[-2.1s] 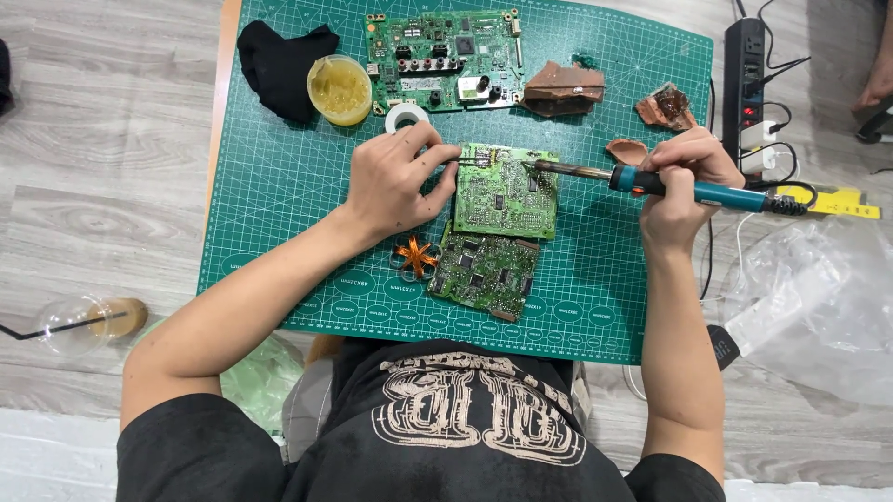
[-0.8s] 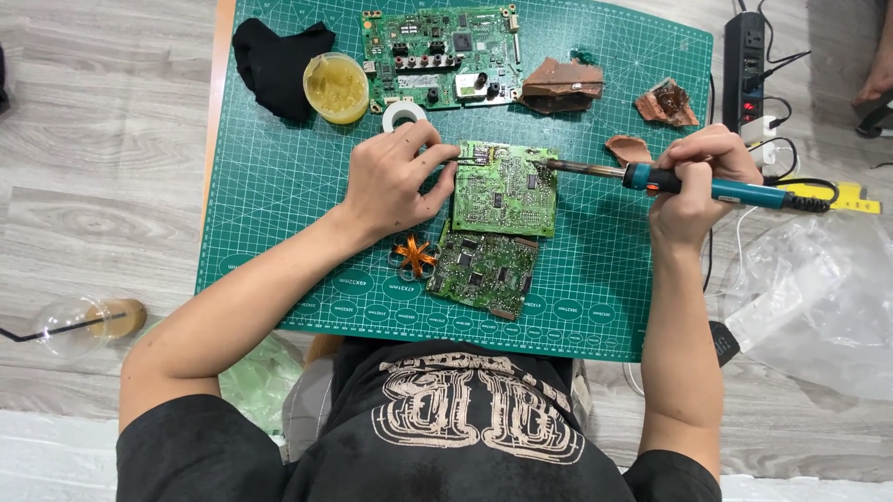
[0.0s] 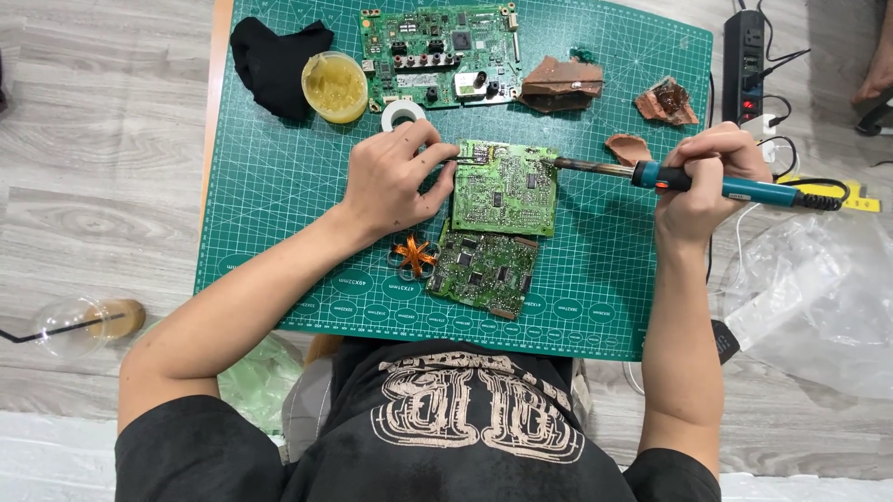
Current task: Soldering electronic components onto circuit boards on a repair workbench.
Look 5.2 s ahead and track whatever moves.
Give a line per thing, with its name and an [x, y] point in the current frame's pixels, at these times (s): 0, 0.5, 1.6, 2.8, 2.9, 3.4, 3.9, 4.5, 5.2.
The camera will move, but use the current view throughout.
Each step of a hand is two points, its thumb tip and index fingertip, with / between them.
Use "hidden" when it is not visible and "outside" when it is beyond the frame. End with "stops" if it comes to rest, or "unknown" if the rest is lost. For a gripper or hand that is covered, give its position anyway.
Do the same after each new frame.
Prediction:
teal soldering iron: [678, 179] [681, 178] [664, 181] [659, 183] [660, 183] [648, 182] [631, 169] [641, 159] [638, 156]
right hand: [691, 156]/[684, 159] [699, 157]/[692, 160] [672, 160]/[663, 166] [668, 167]/[659, 167] [669, 166]/[660, 167] [659, 159]/[653, 163] [643, 144]/[621, 151] [656, 126]/[635, 148] [653, 126]/[630, 143]

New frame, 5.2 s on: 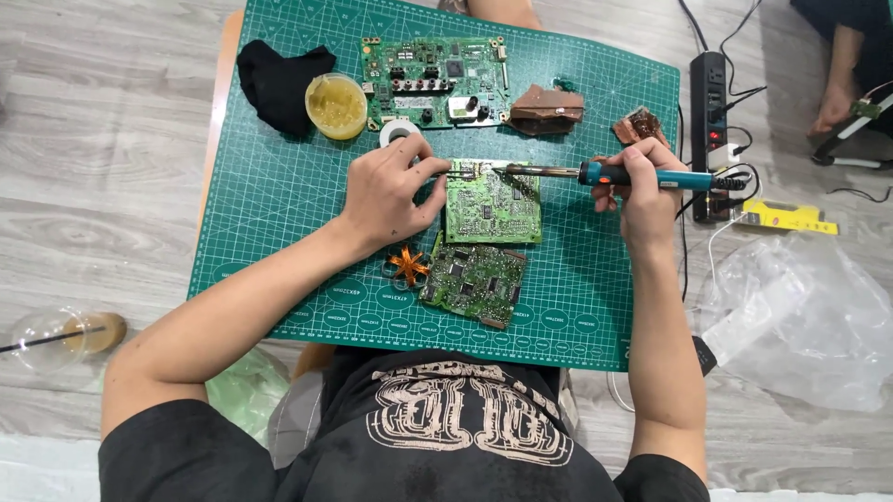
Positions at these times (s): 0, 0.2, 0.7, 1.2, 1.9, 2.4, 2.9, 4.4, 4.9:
teal soldering iron: [617, 174] [619, 175] [617, 178] [617, 180] [621, 181] [618, 180] [665, 149] [579, 160] [579, 154]
metal tweezers: [449, 172] [449, 172] [449, 173] [452, 177] [453, 179] [454, 177] [455, 161] [504, 178] [588, 211]
left hand: [443, 174]/[444, 173] [443, 174]/[444, 173] [443, 175]/[445, 173] [447, 178]/[447, 177] [447, 179]/[448, 180] [448, 177]/[447, 178] [448, 170]/[455, 160] [506, 188]/[515, 175] [571, 199]/[571, 196]
right hand: [629, 148]/[609, 163] [632, 149]/[614, 165] [631, 150]/[613, 167] [633, 152]/[614, 171] [636, 153]/[618, 173] [632, 152]/[614, 171] [685, 140]/[682, 152] [585, 209]/[576, 170] [589, 209]/[587, 192]

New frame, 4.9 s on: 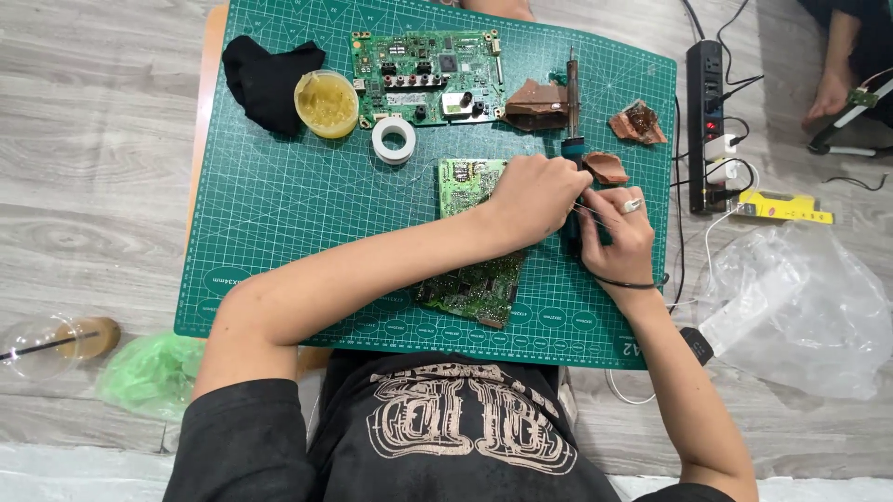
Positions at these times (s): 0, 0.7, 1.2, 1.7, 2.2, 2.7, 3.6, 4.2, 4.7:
teal soldering iron: [573, 151] [569, 150] [563, 156] [564, 156] [564, 156] [564, 157] [559, 162] stops
black smartphone: hidden hidden hidden hidden hidden hidden [832, 336] [678, 267] [671, 271]
left hand: [566, 196]/[565, 192] [542, 186]/[552, 202] [565, 200]/[565, 189] [567, 191]/[560, 199] [569, 192]/[563, 198] [565, 201]/[560, 202] [540, 194]/[552, 218] [559, 202]/[565, 197] [566, 195]/[568, 194]
right hand: [584, 206]/[582, 189] [810, 358]/[781, 342] [640, 304]/[643, 308] [632, 296]/[639, 295] [618, 317]/[628, 311] [639, 307]/[649, 296] [828, 357]/[803, 322] [631, 329]/[684, 248] [617, 315]/[663, 265]

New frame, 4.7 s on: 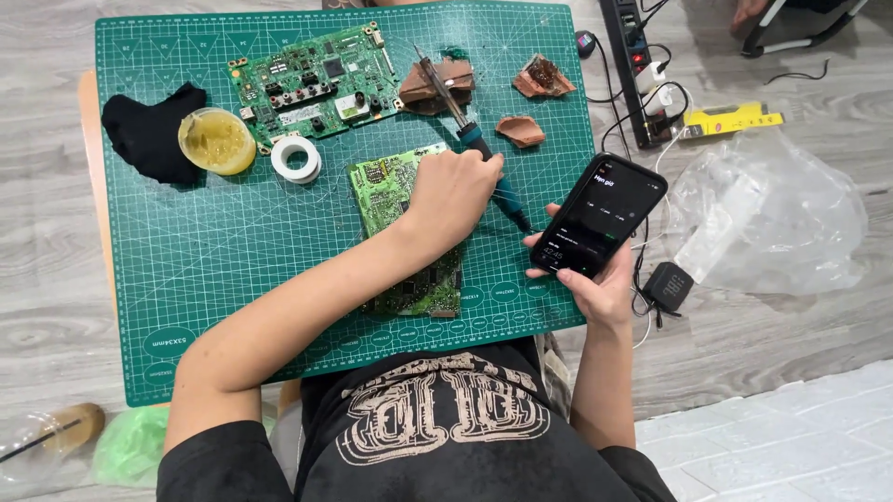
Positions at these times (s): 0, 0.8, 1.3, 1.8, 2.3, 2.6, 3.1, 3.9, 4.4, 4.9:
black smartphone: [599, 218] [598, 224] [608, 232] [607, 229] [605, 232] [605, 230] [604, 216] [636, 225] [643, 244] [658, 227]
left hand: [487, 168]/[491, 166] [490, 165]/[488, 169] [489, 166]/[486, 170] [483, 168]/[485, 171] [483, 169]/[486, 167] [482, 170]/[484, 170] [483, 168]/[484, 172] [482, 168]/[483, 172] [482, 170]/[484, 171] [455, 174]/[471, 191]
right hand: [559, 274]/[590, 214] [607, 249]/[583, 213] [594, 246]/[581, 235] [591, 243]/[575, 234] [597, 240]/[578, 234] [605, 246]/[577, 231] [564, 281]/[572, 219] [664, 252]/[601, 221] [695, 261]/[603, 240] [732, 279]/[663, 189]

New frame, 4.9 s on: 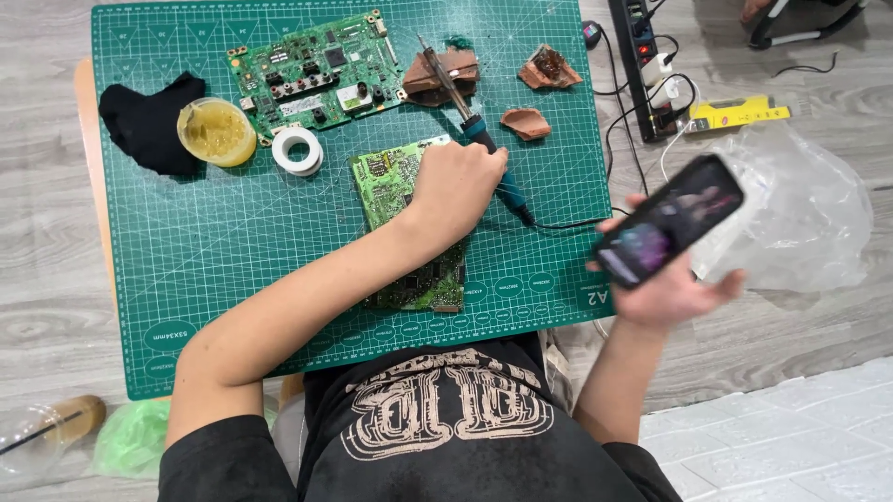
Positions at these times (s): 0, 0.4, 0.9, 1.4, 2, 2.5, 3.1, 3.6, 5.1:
teal soldering iron: [477, 131] [476, 131] [476, 129] [477, 129] [479, 130] [482, 129] [589, 34] [555, 77] [605, 77]
metal tweezers: hidden hidden hidden hidden [516, 189] [321, 159] [274, 141] [265, 132] hidden
black smartphone: [667, 222] [652, 264] [625, 243] hidden hidden hidden hidden hidden hidden
left hand: [459, 167]/[476, 184] [490, 162]/[493, 162] [490, 161]/[494, 162] [494, 158]/[497, 159] [496, 164]/[496, 165] [322, 158]/[337, 147] [272, 145]/[290, 131] [258, 143]/[273, 129] [337, 175]/[317, 168]
right hand: [742, 275]/[672, 183] [683, 236]/[651, 240] [595, 195]/[593, 217] [595, 240]/[589, 250] [506, 205]/[520, 178] [498, 172]/[512, 159] [586, 70]/[587, 53] [582, 58]/[579, 48] [620, 50]/[622, 84]

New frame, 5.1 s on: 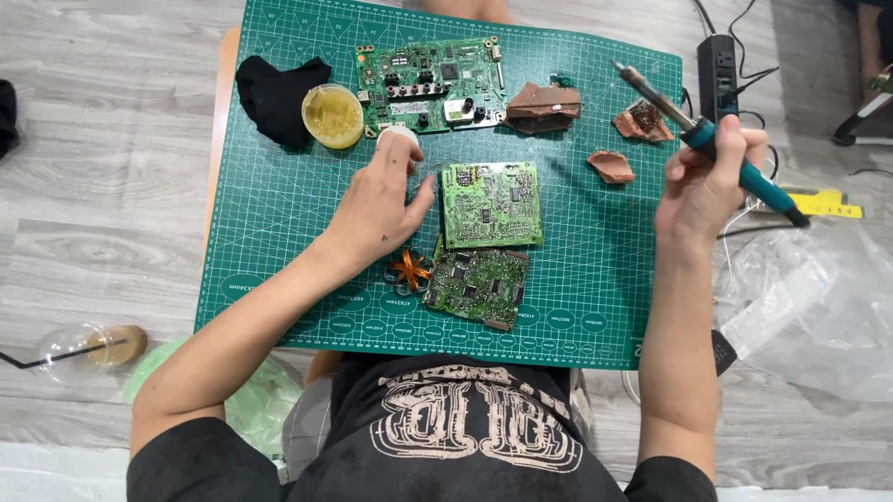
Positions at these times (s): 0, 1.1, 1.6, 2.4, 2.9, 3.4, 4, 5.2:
teal soldering iron: [709, 141] [731, 145] stops
metal tweezers: hidden hidden [539, 103] [540, 107] [540, 107] [526, 98] [516, 93] [509, 81]
left hand: [433, 178]/[418, 167] [500, 110]/[521, 100] [503, 104]/[518, 101] [516, 109]/[524, 111] [514, 106]/[521, 108] [512, 101]/[513, 106] [474, 103]/[492, 107] [460, 92]/[490, 82]
right hand: [731, 119]/[724, 150] [757, 128]/[745, 156] stops

